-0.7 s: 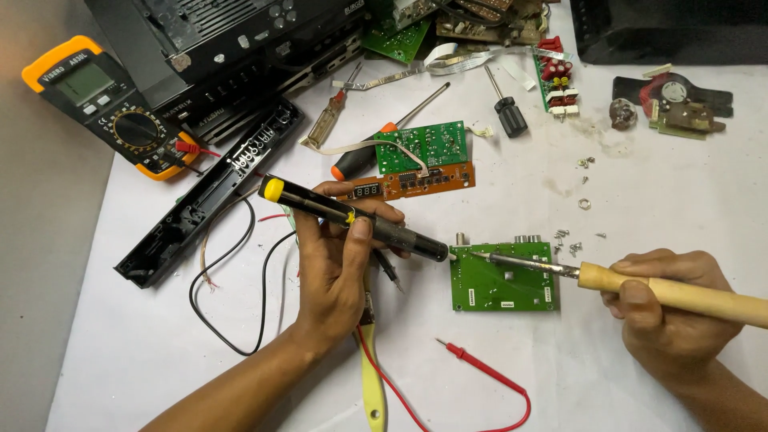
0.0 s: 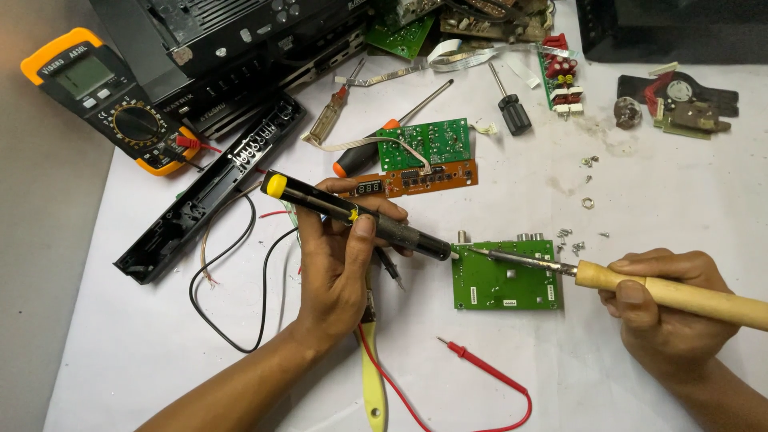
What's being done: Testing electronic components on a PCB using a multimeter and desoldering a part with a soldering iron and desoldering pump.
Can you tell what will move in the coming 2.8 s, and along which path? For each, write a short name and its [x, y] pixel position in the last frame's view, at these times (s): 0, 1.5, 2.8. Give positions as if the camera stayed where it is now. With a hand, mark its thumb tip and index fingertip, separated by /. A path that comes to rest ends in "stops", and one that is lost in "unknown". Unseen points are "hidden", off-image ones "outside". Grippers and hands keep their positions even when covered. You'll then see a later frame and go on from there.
wooden-handled soldering iron: [624, 283] [625, 287] [624, 307]
right hand: [624, 278]/[631, 270] [624, 283]/[631, 275] [617, 304]/[630, 283]

